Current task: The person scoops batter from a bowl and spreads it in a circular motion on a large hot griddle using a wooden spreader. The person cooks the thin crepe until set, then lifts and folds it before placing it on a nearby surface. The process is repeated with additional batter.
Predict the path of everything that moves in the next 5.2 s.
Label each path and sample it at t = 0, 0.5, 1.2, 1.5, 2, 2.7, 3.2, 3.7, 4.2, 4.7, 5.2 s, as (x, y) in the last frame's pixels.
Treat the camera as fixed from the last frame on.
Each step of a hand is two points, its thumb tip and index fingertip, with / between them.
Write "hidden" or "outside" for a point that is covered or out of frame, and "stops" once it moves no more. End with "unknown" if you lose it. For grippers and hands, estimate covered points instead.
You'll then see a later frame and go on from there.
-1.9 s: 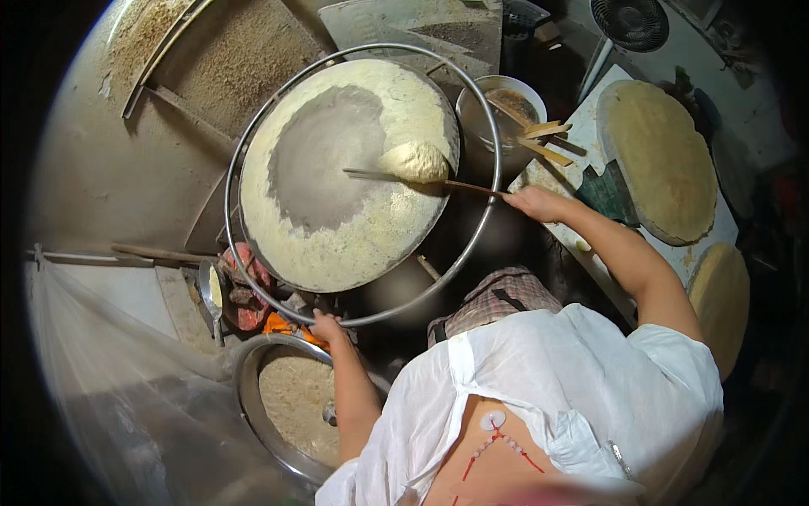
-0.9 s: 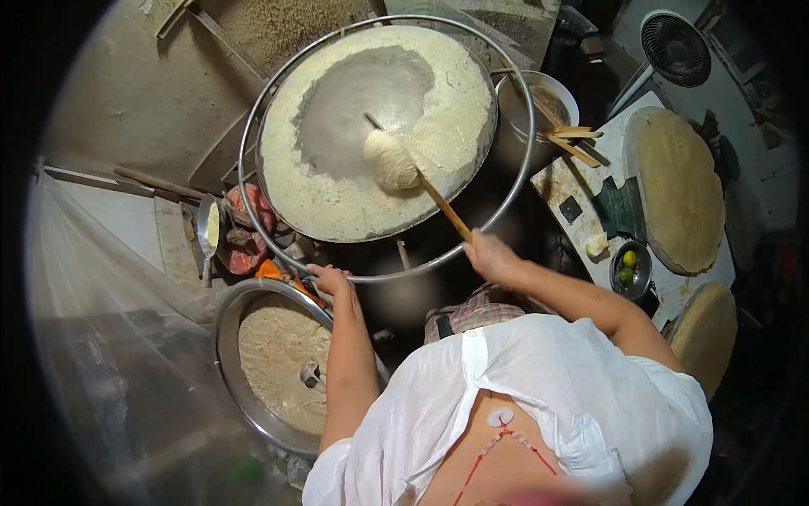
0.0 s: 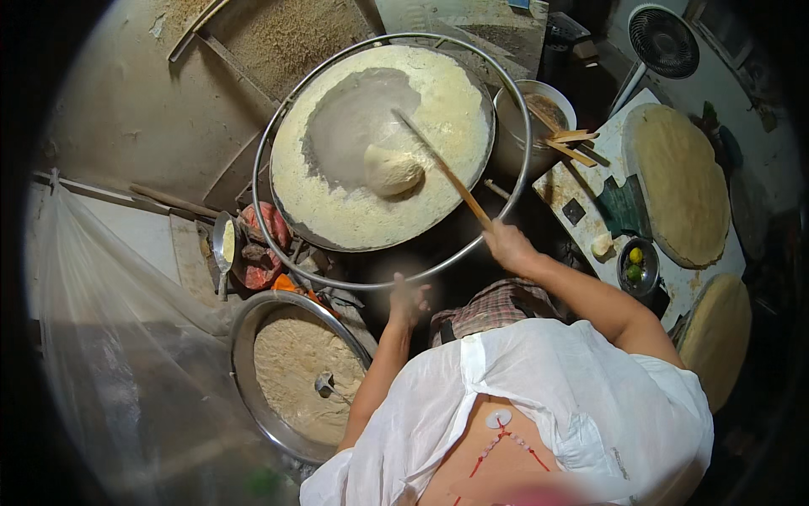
long wooden spreader: (444, 168) (421, 190) (424, 193) (431, 192) (420, 186) (422, 181) (458, 168) (427, 177) (458, 156) (446, 164) (443, 137)
lump of pale dough: (393, 171) (392, 170) (393, 169) (390, 171) (387, 171) (389, 166) (405, 165) (396, 164) (405, 157) (410, 142) (402, 135)
left hand: (394, 273)/(424, 288) (360, 283)/(386, 292) (362, 282)/(385, 293) (407, 265)/(434, 283) (362, 278)/(384, 291) (368, 282)/(392, 289) (401, 274)/(425, 291) (453, 264)/(470, 287) (419, 273)/(450, 287) (398, 281)/(431, 289) (477, 253)/(492, 272)
right hand: (477, 238)/(489, 236) (461, 251)/(473, 249) (458, 256)/(465, 254) (466, 249)/(472, 254) (454, 250)/(461, 250) (465, 240)/(475, 239) (488, 236)/(496, 237) (478, 234)/(488, 233) (500, 218)/(511, 218) (492, 214)/(503, 214) (497, 179)/(508, 181)

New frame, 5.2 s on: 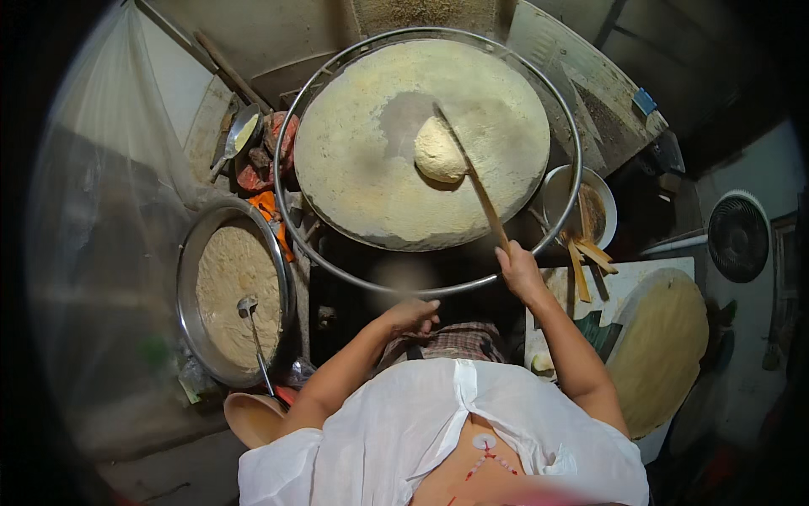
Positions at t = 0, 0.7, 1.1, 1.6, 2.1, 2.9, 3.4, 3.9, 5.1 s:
long wooden spreader: (475, 178) (467, 158) (460, 158) (490, 172) (446, 185) (454, 187) (371, 219) (414, 188) (506, 145)
lump of pale dough: (440, 152) (433, 139) (428, 131) (424, 129) (422, 130) (397, 136) (309, 175) (239, 330) hidden
long metal ladle: (258, 345) (258, 345) (250, 337) (252, 342) (210, 334) (340, 179) (281, 255) (245, 350) (245, 344)
left hand: (431, 296)/(433, 320) (451, 305)/(444, 322) (274, 324)/(274, 327) (257, 346)/(258, 348) (228, 347)/(232, 351) (373, 186)/(375, 200) (318, 233)/(312, 254) (250, 344)/(248, 349) (315, 236)/(329, 247)
right hand: (493, 250)/(503, 257) (493, 226)/(501, 230) (476, 225)/(487, 232) (472, 240)/(481, 245) (439, 253)/(449, 259) (454, 264)/(464, 270) (404, 307)/(412, 307) (432, 261)/(443, 269) (528, 218)/(535, 215)

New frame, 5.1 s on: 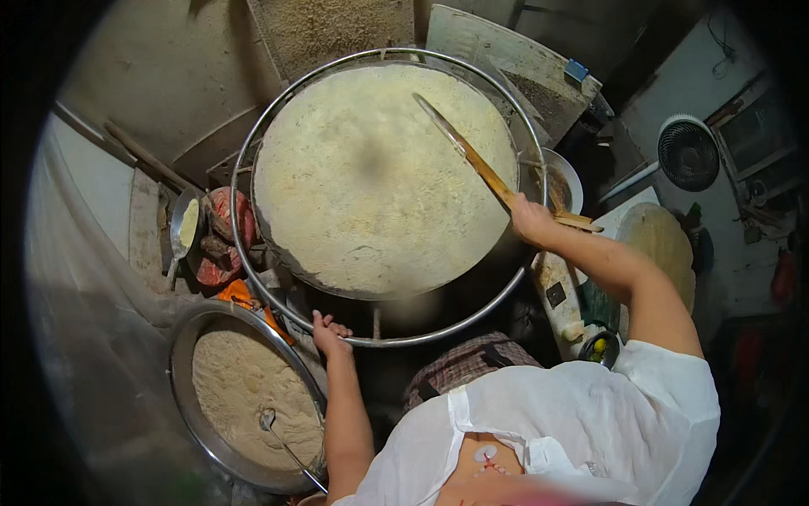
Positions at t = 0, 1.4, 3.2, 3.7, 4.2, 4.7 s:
long wooden spreader: (468, 152) (560, 213) (504, 244) (533, 233) (547, 259) (500, 254)
left hand: (310, 312)/(328, 317) (370, 335)/(391, 348) (505, 240)/(509, 211) (517, 207)/(515, 190) (541, 234)/(532, 217) (478, 226)/(474, 207)
right hand: (513, 212)/(517, 207) (573, 282)/(577, 288) (534, 345)/(545, 341) (548, 310)/(551, 295) (547, 344)/(550, 323) (527, 347)/(524, 326)

